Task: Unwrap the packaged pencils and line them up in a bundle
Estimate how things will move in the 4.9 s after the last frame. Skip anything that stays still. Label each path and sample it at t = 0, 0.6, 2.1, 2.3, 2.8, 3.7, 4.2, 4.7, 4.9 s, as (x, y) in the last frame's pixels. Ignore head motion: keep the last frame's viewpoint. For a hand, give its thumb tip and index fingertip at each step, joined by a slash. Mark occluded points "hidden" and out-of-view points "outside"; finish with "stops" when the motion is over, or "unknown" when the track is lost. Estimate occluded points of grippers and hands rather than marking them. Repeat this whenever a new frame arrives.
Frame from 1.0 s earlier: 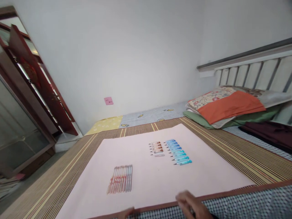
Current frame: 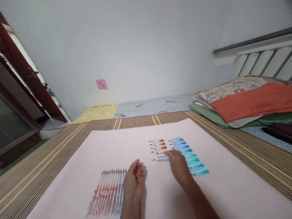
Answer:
short translucent pen grip section: hidden (159, 160) (148, 160) (147, 161) (146, 162) (144, 162) (137, 160) (146, 161) (147, 159)
thin white refill with dark tip: (159, 160) (159, 162) (163, 159) (161, 162) (160, 162) (157, 188) (147, 185) (165, 155) (163, 154)
right hand: (169, 155)/(163, 154) (167, 162)/(162, 162) (172, 161)/(171, 165) (173, 162)/(171, 165) (172, 163)/(170, 167) (170, 163)/(167, 164) (155, 184)/(151, 185) (170, 150)/(170, 146) (169, 149)/(170, 145)

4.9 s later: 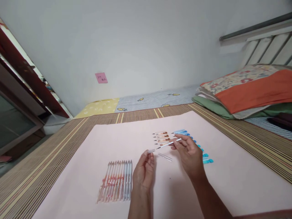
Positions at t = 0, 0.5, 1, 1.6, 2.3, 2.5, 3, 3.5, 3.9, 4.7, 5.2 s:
short translucent pen grip section: (151, 151) (151, 150) (149, 152) (145, 150) (147, 150) (148, 150) (150, 150) stops
thin white refill with dark tip: (168, 144) (167, 144) (159, 148) (147, 146) (153, 146) (155, 147) (156, 147) (159, 150) (157, 148) hidden hidden
long translucent pen barrel: (165, 157) (165, 157) (165, 157) (165, 157) (171, 144) (173, 141) (172, 144) (167, 148) (172, 145) (168, 147) (168, 146)
right hand: (175, 140)/(175, 136) (173, 141)/(174, 136) (167, 144)/(164, 141) (170, 145)/(167, 142) (173, 143)/(172, 142) (176, 140)/(173, 140) (176, 142)/(173, 141) (170, 146)/(167, 146) (176, 143)/(172, 142) (169, 146)/(166, 145) (165, 148)/(163, 145)

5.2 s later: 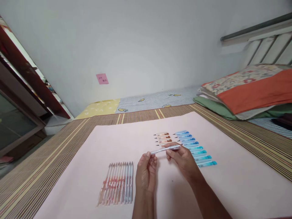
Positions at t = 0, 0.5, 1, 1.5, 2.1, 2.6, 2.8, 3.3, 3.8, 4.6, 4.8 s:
short translucent pen grip section: (153, 153) (153, 153) (155, 153) (157, 153) (157, 153) (154, 154) (156, 153) (158, 154) (156, 158) (157, 155) (157, 155)
left hand: (150, 152)/(149, 153) (154, 154)/(151, 152) (150, 151)/(154, 154) (154, 152)/(156, 154) (156, 153)/(156, 156) (155, 153)/(155, 158) (153, 152)/(155, 160) (156, 152)/(158, 162) (152, 151)/(156, 168) (158, 154)/(157, 154) (154, 151)/(156, 160)
right hand: (167, 150)/(165, 146) (166, 149)/(164, 149) (167, 147)/(166, 148) (166, 147)/(165, 150) (163, 152)/(161, 150) (163, 147)/(163, 153) (163, 149)/(161, 150) (164, 148)/(165, 155) (163, 151)/(164, 153) (167, 149)/(167, 145) (166, 152)/(166, 148)

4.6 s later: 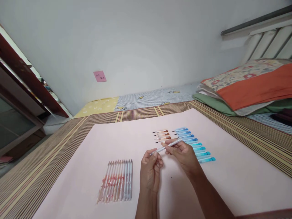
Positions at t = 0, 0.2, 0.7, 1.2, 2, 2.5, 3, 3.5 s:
left hand: (157, 151)/(156, 151) (152, 149)/(155, 157) (151, 148)/(156, 158) (152, 148)/(157, 160) (158, 151)/(158, 158) (159, 151)/(161, 154) (161, 153)/(159, 151) (156, 150)/(159, 157)

